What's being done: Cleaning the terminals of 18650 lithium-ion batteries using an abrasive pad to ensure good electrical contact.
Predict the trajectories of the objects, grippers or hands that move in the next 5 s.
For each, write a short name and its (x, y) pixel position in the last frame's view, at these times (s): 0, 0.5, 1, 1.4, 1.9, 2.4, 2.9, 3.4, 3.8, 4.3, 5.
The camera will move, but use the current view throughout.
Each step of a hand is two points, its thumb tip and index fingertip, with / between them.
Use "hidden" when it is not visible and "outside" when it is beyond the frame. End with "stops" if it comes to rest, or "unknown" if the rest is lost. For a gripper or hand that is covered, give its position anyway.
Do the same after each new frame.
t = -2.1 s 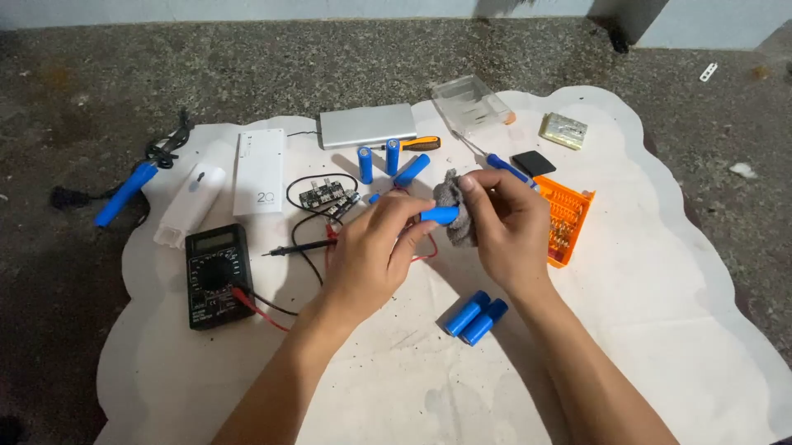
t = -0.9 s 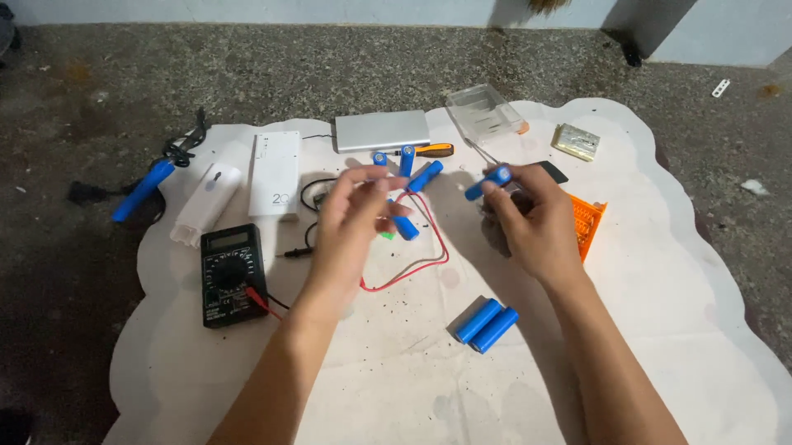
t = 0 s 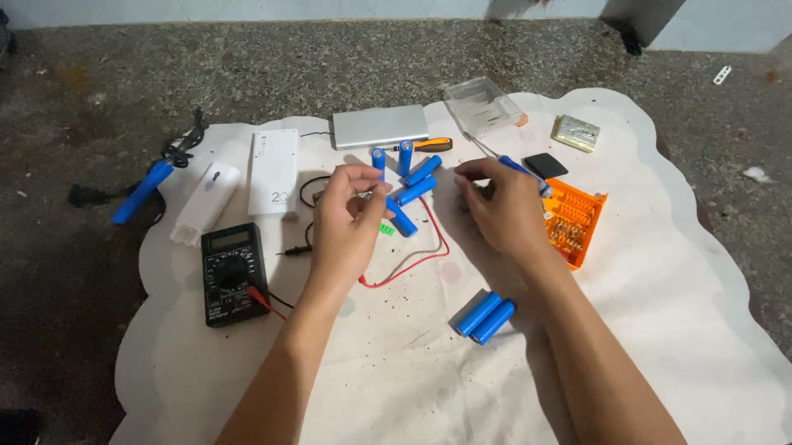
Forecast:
gray abrasive pad: (529, 195) (545, 193) (533, 175) (454, 173) (544, 140) (530, 146) (520, 185) (494, 221) (494, 227) (491, 225) (516, 220)
blue 18650 battery: (478, 313) (484, 314) (475, 284) (392, 179) (469, 267) (466, 261) stops
blue 18650 battery: (494, 320) (494, 320) (494, 320) (494, 320) (494, 320) (467, 278) (442, 239) (432, 223) (433, 225) (442, 216) (427, 202)
left hand: (380, 191)/(378, 178) (488, 326)/(493, 293) (472, 300)/(486, 262) (384, 180)/(384, 150) (473, 289)/(492, 263) (456, 278)/(459, 254) (470, 247)/(472, 204) (447, 231)/(447, 203) (445, 229)/(448, 210) (444, 219)/(455, 206) (417, 197)/(426, 190)
right hand: (461, 183)/(456, 171) (568, 136)/(553, 161) (515, 187)/(531, 158) (451, 182)/(456, 159) (562, 130)/(564, 118) (541, 132)/(543, 116) (539, 158)/(517, 160) (458, 225)/(456, 209) (459, 225)/(462, 214) (485, 197)/(479, 198) (511, 214)/(509, 203)

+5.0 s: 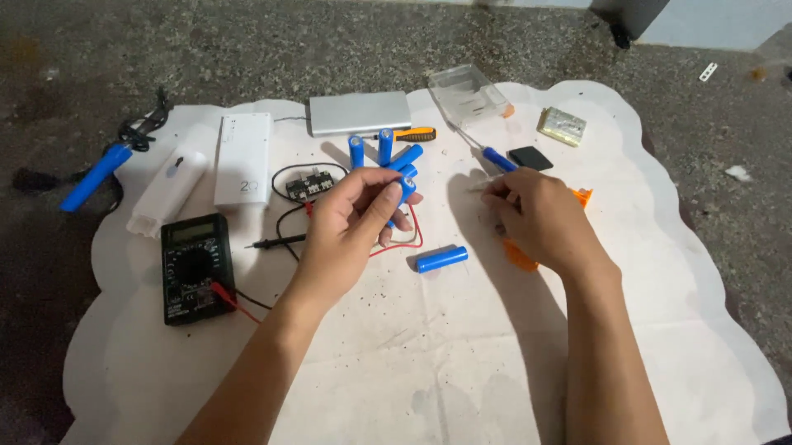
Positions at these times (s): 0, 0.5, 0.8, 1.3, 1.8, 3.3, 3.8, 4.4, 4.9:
gray abrasive pad: (497, 215) (514, 180) (441, 213) hidden hidden hidden (392, 212) (455, 208) (496, 205)
blue 18650 battery: (401, 195) (410, 194) (410, 203) (412, 220) (418, 236) hidden hidden (444, 264) (473, 236)
left hand: (392, 189)/(402, 182) (398, 188)/(413, 182) (442, 216)/(446, 202) (433, 223)/(423, 200) (415, 206)/(420, 203) (357, 157)/(410, 144) (433, 207)/(466, 193) (442, 206)/(475, 215) (481, 250)/(466, 229)
right hand: (492, 209)/(491, 198) (540, 131)/(521, 157) (450, 176)/(430, 185) (440, 184)/(399, 166) (440, 200)/(396, 178) (367, 251)/(379, 154) (398, 243)/(392, 150) (488, 170)/(433, 199) (550, 150)/(496, 173)

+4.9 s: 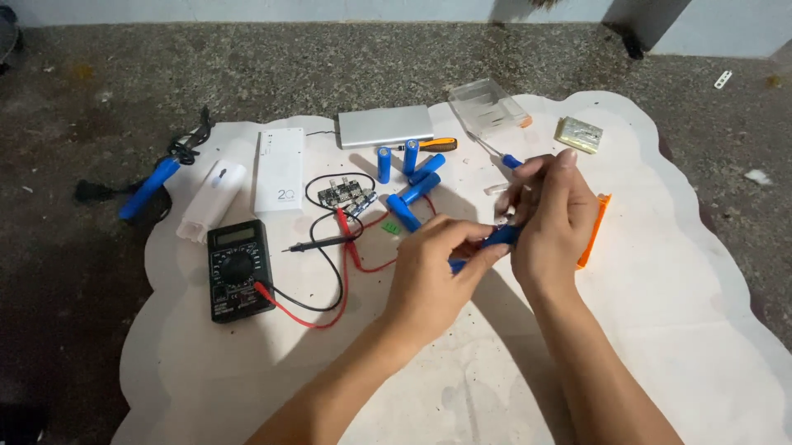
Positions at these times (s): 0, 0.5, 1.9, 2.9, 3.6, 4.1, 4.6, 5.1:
gray abrasive pad: (520, 208) (510, 209) (513, 205) (549, 191) (559, 192) (487, 233) (479, 246) (498, 256)
blue 18650 battery: (499, 236) hidden (498, 226) (512, 237) (498, 237) (456, 230) (466, 233) (482, 261)
left hand: (506, 250)/(491, 231) (486, 233)/(501, 215) (488, 249)/(508, 217) (501, 262)/(508, 220) (470, 233)/(498, 227) (472, 229)/(490, 219) (462, 224)/(482, 220) (472, 241)/(481, 261)
right hand: (571, 154)/(519, 178) (546, 169)/(527, 126) (556, 166)/(491, 164) (599, 146)/(555, 151) (612, 139)/(555, 162) (485, 160)/(449, 215) (490, 180)/(444, 219) (497, 164)/(477, 230)

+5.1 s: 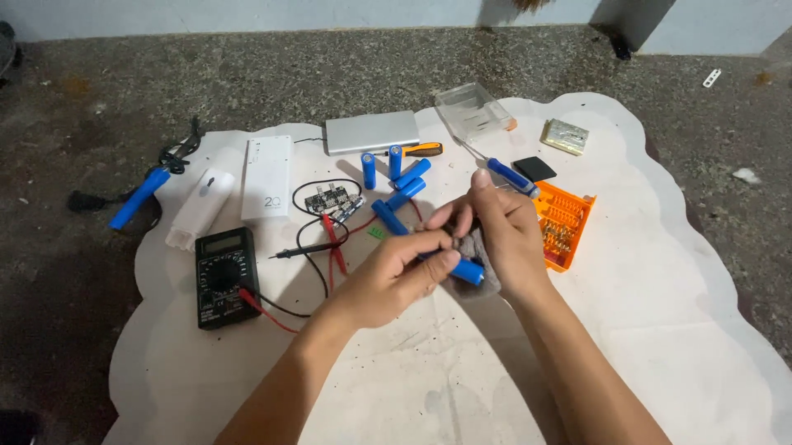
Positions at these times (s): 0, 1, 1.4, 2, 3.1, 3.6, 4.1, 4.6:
gray abrasive pad: (475, 262) (437, 204) (456, 248) (432, 249) (417, 210) (424, 221) (438, 230) (442, 236)
blue 18650 battery: (459, 267) (374, 212) (406, 246) (355, 217) (389, 185) hidden hidden hidden
left hand: (449, 247)/(459, 267) (374, 185)/(374, 179) (455, 253)/(454, 228) (389, 202)/(394, 191) (391, 197)/(416, 185) (414, 217)/(418, 187) (425, 223)/(421, 223) (437, 238)/(436, 238)
right hand: (472, 171)/(455, 236) (448, 193)/(449, 178) (468, 185)/(455, 176) (438, 248)/(407, 224) (428, 216)/(420, 227) (436, 218)/(427, 212) (432, 232)/(431, 210) (451, 203)/(438, 213)

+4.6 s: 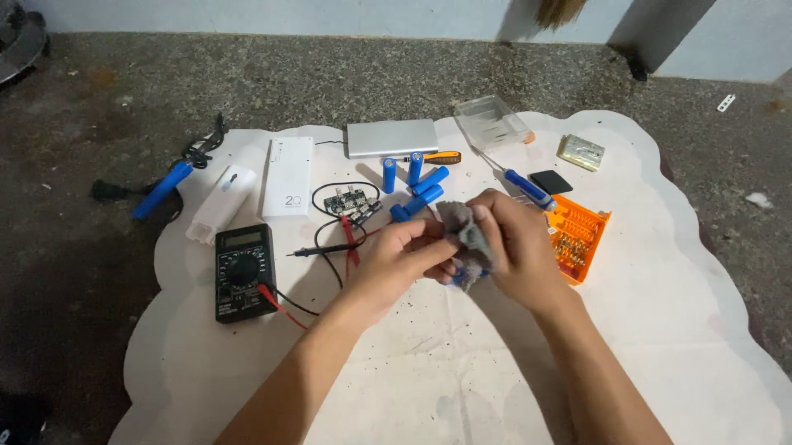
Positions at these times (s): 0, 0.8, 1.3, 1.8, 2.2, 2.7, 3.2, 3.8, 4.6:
gray abrasive pad: (465, 241) (471, 238) (476, 232) (502, 232) (504, 230) (500, 221) (498, 204) (457, 234) (449, 245)
blue 18650 battery: hidden (439, 217) (441, 213) (454, 217) (457, 216) (450, 206) (452, 206) (438, 212) (420, 221)
left hand: (460, 243)/(457, 243) (428, 214)/(447, 218) (432, 219)/(440, 207) (435, 223)/(446, 213) (433, 222)/(447, 213) (423, 211)/(441, 202) (425, 216)/(440, 205) (419, 229)/(441, 204) (441, 218)/(420, 226)
right hand: (477, 210)/(462, 218) (472, 216)/(458, 189) (483, 207)/(469, 186) (494, 203)/(483, 184) (493, 210)/(482, 177) (493, 201)/(477, 174) (500, 209)/(498, 159) (456, 233)/(450, 210) (452, 228)/(439, 227)

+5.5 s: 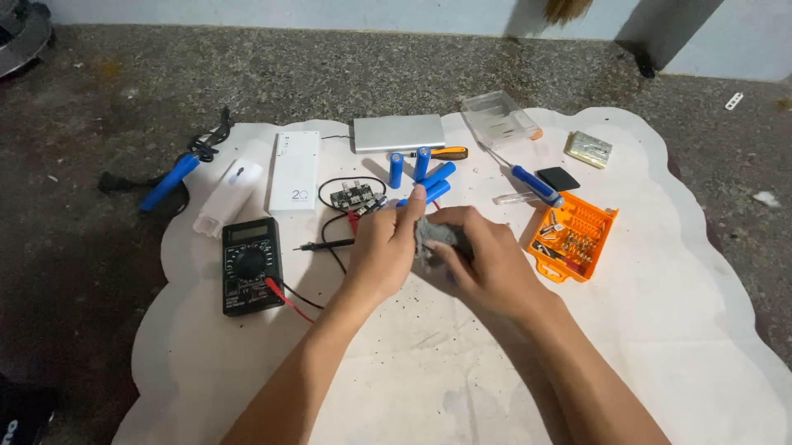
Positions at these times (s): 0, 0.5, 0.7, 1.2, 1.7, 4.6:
gray abrasive pad: (441, 241) (483, 230) (472, 227) (464, 229) (467, 223) (500, 200)
blue 18650 battery: (442, 214) (449, 213) (438, 197) (439, 208) (422, 198) (487, 164)
left hand: (419, 188)/(410, 249) (445, 213)/(445, 200) (430, 204)/(430, 189) (444, 212)/(429, 205) (425, 229)/(430, 185) unknown
right hand: (435, 245)/(436, 219) (485, 196)/(472, 204) (478, 197)/(459, 190) (483, 195)/(456, 187) (477, 195)/(458, 189) (522, 170)/(493, 164)

